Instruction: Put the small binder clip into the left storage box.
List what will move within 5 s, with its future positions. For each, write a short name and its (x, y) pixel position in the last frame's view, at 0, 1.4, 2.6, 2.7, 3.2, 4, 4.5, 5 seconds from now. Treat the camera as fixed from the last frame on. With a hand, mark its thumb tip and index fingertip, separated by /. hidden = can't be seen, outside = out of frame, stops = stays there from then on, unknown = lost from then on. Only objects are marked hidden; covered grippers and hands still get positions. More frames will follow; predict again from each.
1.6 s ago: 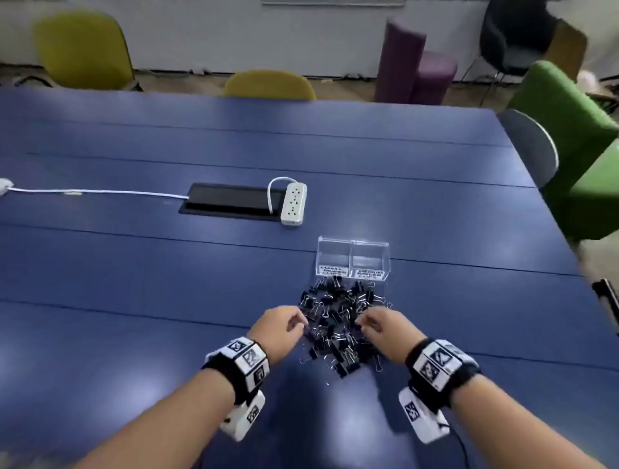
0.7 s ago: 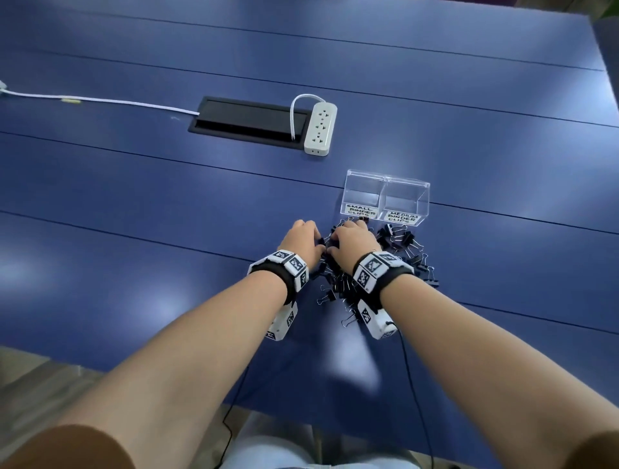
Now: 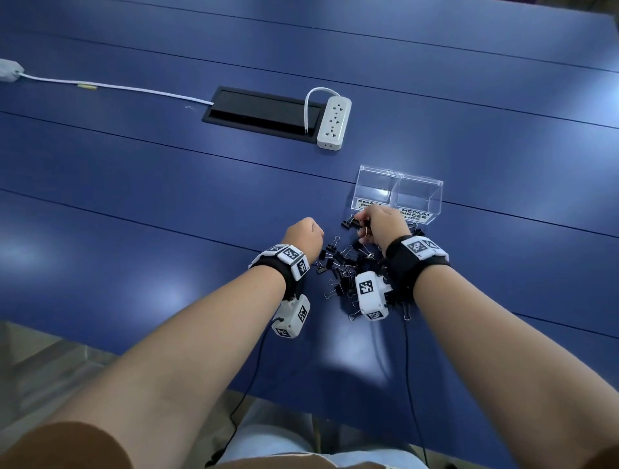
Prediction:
small black binder clip: hidden hidden hidden hidden hidden (321, 253) (364, 194) (391, 195)
small black binder clip: hidden hidden hidden hidden hidden hidden (375, 252) (400, 213)
left hand: (310, 229)/(318, 236) (374, 188)/(376, 186) (346, 242)/(346, 237) (345, 242)/(343, 239) (314, 226)/(321, 237) (320, 256)/(317, 247) (362, 196)/(359, 196) (380, 192)/(388, 193)
right hand: (367, 211)/(358, 219) (395, 215)/(387, 215) (382, 237)/(373, 229) (379, 235)/(373, 231) (383, 228)/(375, 235) (350, 271)/(352, 263) (376, 248)/(388, 246) (409, 211)/(402, 206)

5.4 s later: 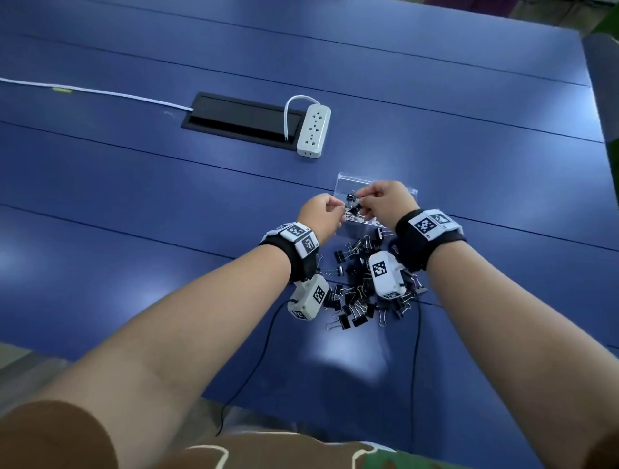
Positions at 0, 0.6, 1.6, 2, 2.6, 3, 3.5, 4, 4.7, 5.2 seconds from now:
small black binder clip: hidden (297, 273) (310, 278) (315, 280) (320, 261) (348, 199) (356, 201) hidden hidden hidden
small black binder clip: hidden hidden hidden (346, 285) (368, 198) hidden hidden hidden hidden hidden
small black binder clip: hidden hidden hidden hidden hidden hidden hidden (315, 300) (324, 293) (319, 286)
small black binder clip: hidden hidden hidden hidden hidden hidden hidden (339, 299) (341, 302) (356, 248)
left hand: (341, 207)/(343, 208) (299, 277)/(300, 269) (313, 274)/(309, 279) (321, 286)/(309, 276) (316, 264)/(314, 264) (340, 195)/(344, 196) (343, 211)/(351, 202) (320, 312)/(314, 297) (322, 296)/(324, 285) (318, 288)/(317, 281)
right hand: (366, 201)/(357, 200) (352, 219)/(337, 221) (345, 289)/(344, 278) (343, 289)/(343, 285) (363, 198)/(359, 184) (335, 273)/(333, 261) (367, 253)/(359, 254) (332, 307)/(338, 296) (338, 306)/(341, 296) (355, 253)/(357, 265)

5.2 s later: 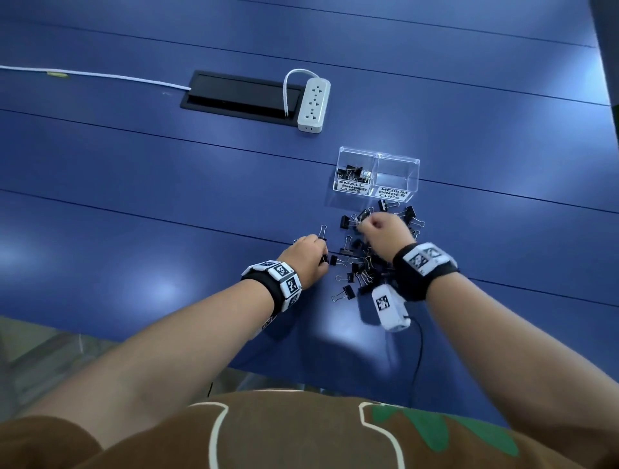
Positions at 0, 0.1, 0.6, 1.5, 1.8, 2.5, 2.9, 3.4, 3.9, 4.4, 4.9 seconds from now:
small black binder clip: (325, 258) (324, 253) (351, 172) hidden hidden hidden hidden hidden hidden hidden hidden
small black binder clip: (361, 219) (365, 201) (368, 170) hidden hidden hidden hidden hidden hidden hidden hidden
small black binder clip: hidden hidden hidden hidden hidden hidden (356, 266) (344, 260) (359, 166) hidden hidden
small black binder clip: hidden hidden hidden hidden hidden hidden hidden (371, 261) (409, 199) hidden hidden
left hand: (324, 260)/(323, 253) (326, 254)/(325, 248) (351, 175)/(350, 169) (335, 270)/(336, 260) (329, 269)/(324, 266) (338, 265)/(345, 257) (357, 268)/(352, 261) (335, 258)/(340, 255) (349, 164)/(355, 162) (344, 217)/(352, 211) (334, 226)/(336, 218)
right hand: (359, 224)/(362, 236) (368, 195)/(368, 208) (373, 167)/(370, 168) (359, 277)/(353, 269) (351, 280)/(351, 276) (424, 267)/(421, 269) (383, 267)/(386, 267) (370, 262)/(375, 264) (404, 204)/(400, 205) (363, 159)/(361, 153) (375, 250)/(377, 238)

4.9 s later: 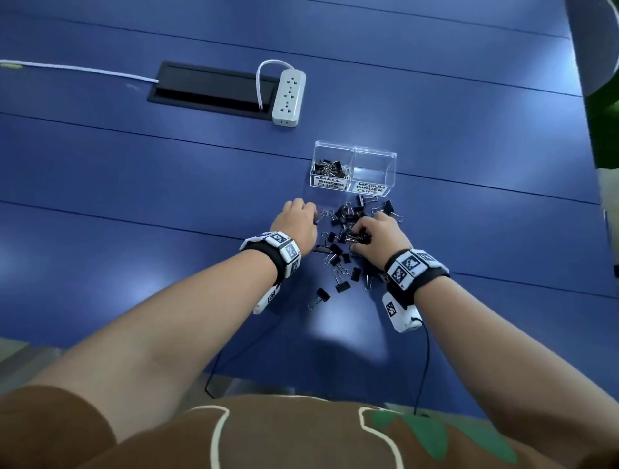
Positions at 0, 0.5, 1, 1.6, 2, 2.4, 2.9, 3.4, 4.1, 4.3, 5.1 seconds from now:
small black binder clip: hidden hidden hidden (338, 261) (331, 259) (305, 206) hidden hidden hidden hidden hidden
left hand: (311, 223)/(313, 215) (335, 239)/(336, 228) (319, 232)/(325, 227) (335, 261)/(339, 256) (331, 258)/(326, 253) (307, 204)/(306, 205) (325, 154)/(325, 148) (267, 227)/(273, 224) (341, 241)/(344, 230) (338, 250)/(339, 230) (343, 239)/(347, 234)
right hand: (352, 246)/(355, 234) (349, 258)/(350, 252) (361, 249)/(361, 242) (368, 256)/(363, 255) (349, 221)/(347, 226) (330, 220)/(343, 226) (363, 169)/(364, 166) (345, 169)/(340, 168) (378, 250)/(378, 238) (389, 243)/(385, 231) (389, 238)/(380, 238)

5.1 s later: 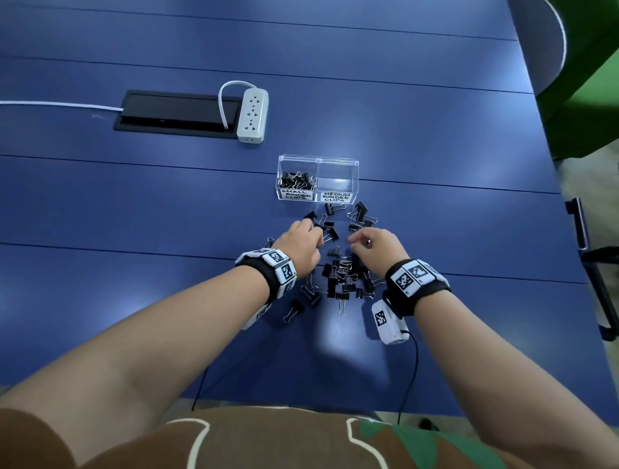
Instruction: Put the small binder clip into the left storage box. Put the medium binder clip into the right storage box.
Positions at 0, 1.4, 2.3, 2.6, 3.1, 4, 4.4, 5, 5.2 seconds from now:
small black binder clip: hidden hidden hidden hidden hidden hidden hidden (361, 266) (370, 237)
left hand: (313, 248)/(317, 244) (287, 202)/(289, 200) (335, 254)/(340, 247) (329, 248)/(331, 243) (339, 256)/(335, 247) (317, 254)/(318, 253) (307, 248)/(323, 245) (327, 273)/(322, 264) (326, 274)/(324, 269)
right hand: (357, 244)/(349, 244) (310, 171)/(311, 164) (382, 258)/(376, 250) (369, 265)/(373, 258) (365, 262)/(356, 247) (372, 253)/(372, 251) (365, 288)/(364, 280) (367, 268)/(364, 272) (369, 231)/(361, 233)

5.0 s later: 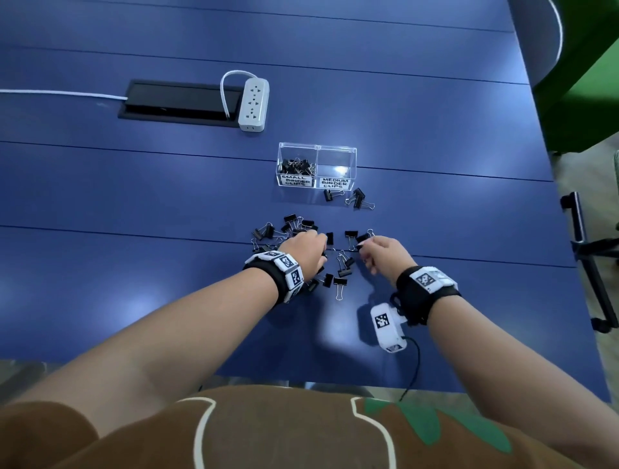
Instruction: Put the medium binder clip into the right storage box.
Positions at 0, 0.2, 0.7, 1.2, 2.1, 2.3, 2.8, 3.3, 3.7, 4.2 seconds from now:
small black binder clip: (359, 249) (367, 220) hidden hidden hidden hidden hidden hidden hidden hidden
small black binder clip: hidden hidden (287, 207) (307, 165) hidden hidden hidden hidden hidden hidden
small black binder clip: hidden hidden hidden hidden hidden hidden hidden (269, 225) (276, 170) (287, 162)
left hand: (325, 256)/(321, 248) (324, 257)/(322, 252) (288, 213)/(289, 209) (293, 158)/(306, 159) (289, 248)/(289, 243) (296, 243)/(297, 237) (301, 244)/(300, 241) (258, 221)/(270, 226) (268, 176)/(272, 174) (277, 163)/(284, 161)
right hand: (364, 250)/(361, 254) (367, 215)/(359, 216) (304, 153)/(299, 151) (332, 223)/(324, 224) (331, 262)/(329, 256) (348, 256)/(345, 251) (340, 269)/(342, 257) (321, 254)/(319, 246) (325, 255)/(324, 254) (319, 250)/(313, 248)

